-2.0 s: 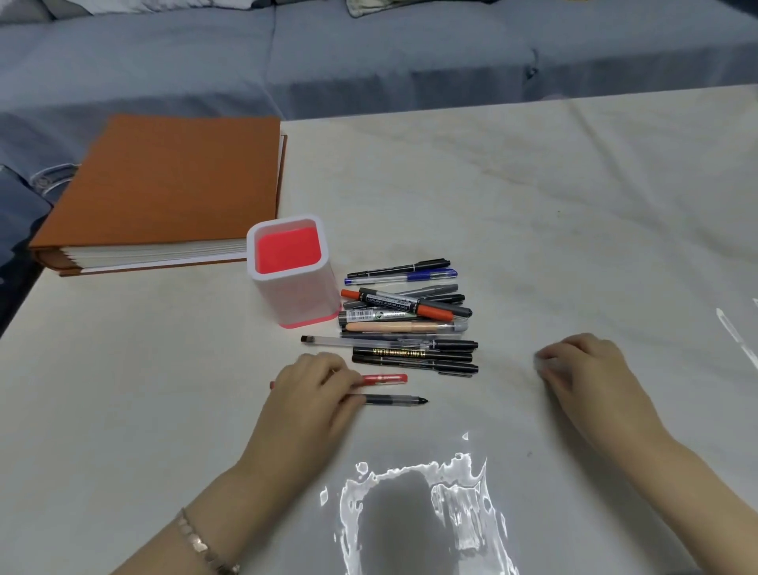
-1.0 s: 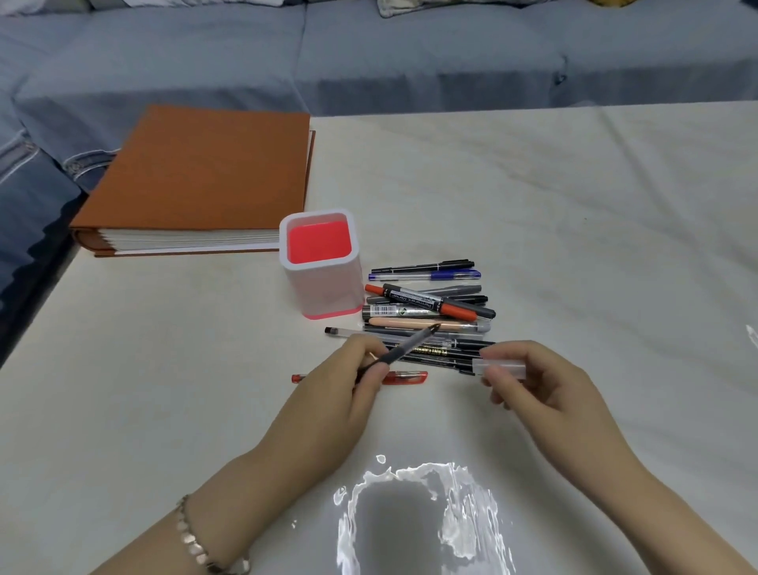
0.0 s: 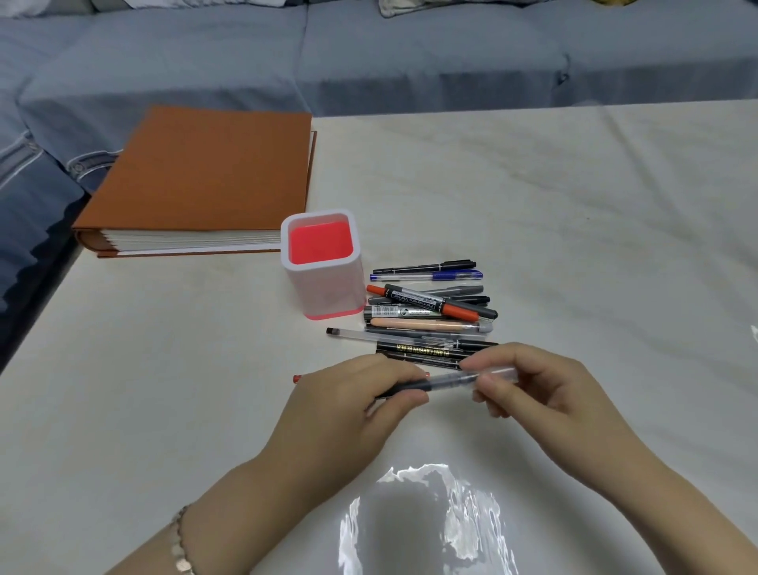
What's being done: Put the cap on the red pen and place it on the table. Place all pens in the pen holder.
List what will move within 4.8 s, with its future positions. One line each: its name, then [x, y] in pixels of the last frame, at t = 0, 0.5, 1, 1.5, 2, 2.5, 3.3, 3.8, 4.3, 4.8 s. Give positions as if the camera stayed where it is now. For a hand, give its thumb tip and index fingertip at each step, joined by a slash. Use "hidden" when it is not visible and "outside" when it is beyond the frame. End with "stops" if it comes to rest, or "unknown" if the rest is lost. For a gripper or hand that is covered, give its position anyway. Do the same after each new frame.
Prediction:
black gel pen: [434, 383] [448, 389] [370, 201] [300, 269] stops
translucent pen cap: [491, 376] [498, 384] [419, 186] [306, 241] stops
red gel pen: [297, 378] [297, 378] [349, 368] [319, 228] [316, 216] [269, 263] stops
peach pen and orange marker bunch: [428, 313] [428, 313] [428, 313] [428, 313] [428, 313] [414, 304] [300, 254] [291, 298] stops
thin black marker: [437, 363] [437, 363] [437, 363] [437, 363] [437, 363] [437, 363] [437, 363] [437, 363] [425, 362] [357, 222]
thin black marker with gold lettering: [435, 352] [435, 352] [435, 352] [435, 352] [435, 352] [435, 352] [435, 352] [435, 352] [425, 354] [345, 215]
white and red pen holder: [323, 266] [323, 266] [323, 266] [323, 266] [323, 265] [302, 302] [309, 308] stops
left hand: [426, 392]/[430, 373] [437, 387]/[439, 402] [327, 374]/[325, 382] [321, 282]/[327, 282] [350, 270]/[295, 200] [330, 319]/[284, 238] [325, 329]/[279, 248] stops
right hand: [478, 380]/[456, 362] [454, 384]/[458, 381] [392, 184]/[381, 187] [384, 150]/[338, 186] [331, 228]/[335, 229] [423, 328]/[425, 290] [292, 255]/[310, 241] [344, 262]/[342, 232] [447, 393]/[451, 371] [346, 216]/[327, 203]

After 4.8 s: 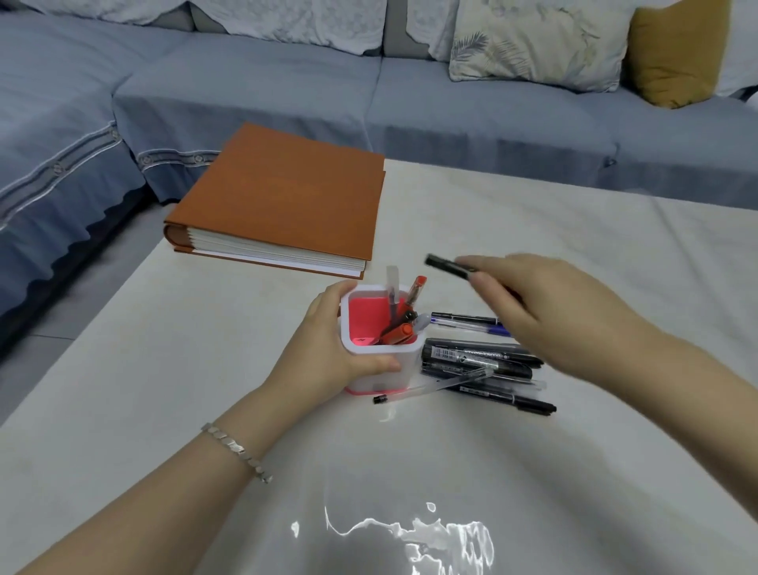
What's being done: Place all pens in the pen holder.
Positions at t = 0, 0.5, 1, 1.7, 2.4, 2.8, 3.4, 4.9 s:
thin black marker: [468, 274] [397, 356] [401, 422] [422, 299] [377, 332] [377, 332] [377, 332] hidden
thin black marker with gold lettering: [464, 267] [356, 336] [356, 336] [356, 336] [356, 336] [356, 336] [356, 336] hidden
clear pen and black marker bunch: [462, 384] [462, 384] [462, 384] [462, 384] [461, 398] [466, 390] [430, 291] [400, 320]
right hand: [473, 269]/[442, 251] [416, 279]/[408, 276] [373, 428]/[382, 411] [428, 277]/[423, 281] [477, 404]/[485, 398] [482, 399]/[473, 381] [447, 274]/[434, 283] [445, 292]/[436, 269]

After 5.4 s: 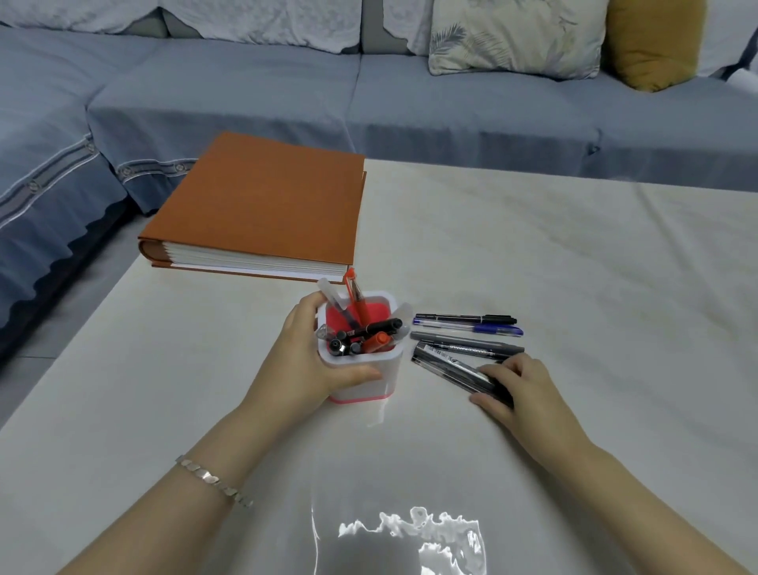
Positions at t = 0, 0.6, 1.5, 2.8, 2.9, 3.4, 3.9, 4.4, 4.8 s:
peach pen and orange marker bunch: [378, 341] [378, 341] [378, 341] [378, 341] [378, 341] [374, 339] [399, 345] stops
thick marker and clear pens bunch: [461, 372] [481, 317] hidden [422, 324] [422, 324] [384, 314] [377, 315] stops
gray pen and black marker bunch: [468, 345] [468, 345] hidden [518, 288] [504, 295] [469, 342] [446, 336] [425, 330] [425, 330]
white and red pen holder: [360, 349] [361, 349] [354, 353] [405, 367] [405, 367] [405, 367] [391, 367] [395, 368] [399, 365]
left hand: [385, 374]/[354, 297] [381, 371]/[347, 294] [384, 370]/[358, 308] [450, 386]/[380, 252] [473, 378]/[436, 250] [400, 314]/[405, 307] [411, 391]/[381, 288] [411, 387]/[380, 290] [418, 379]/[380, 286]
right hand: [473, 397]/[475, 371] [481, 348]/[483, 357] [325, 283]/[338, 237] [557, 301]/[536, 340] [548, 304]/[521, 339] [483, 322]/[493, 342] [409, 310]/[408, 274] [500, 318]/[498, 289] [496, 350]/[487, 340]

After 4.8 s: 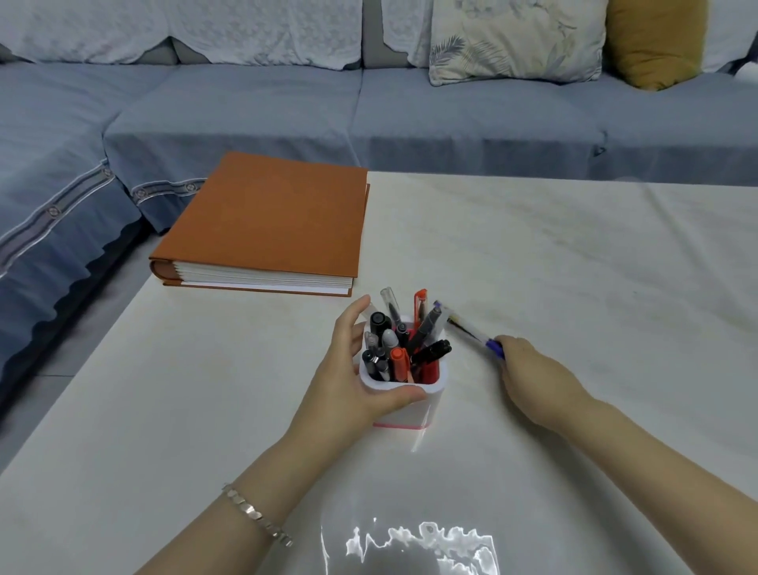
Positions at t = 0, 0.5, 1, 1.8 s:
red gel pen: [419, 309] [415, 293] [420, 315] [414, 297]
gray pen and black marker bunch: [429, 339] [422, 323] [404, 321] [409, 317]
blue pen and black marker bunch: [478, 337] [562, 316] [462, 354] [438, 334]
left hand: [423, 391]/[381, 299] [445, 322]/[430, 305] [430, 325]/[416, 277] [433, 394]/[404, 308]
right hand: [504, 358]/[494, 348] [586, 296]/[550, 308] [482, 312]/[476, 342] [444, 307]/[454, 270]

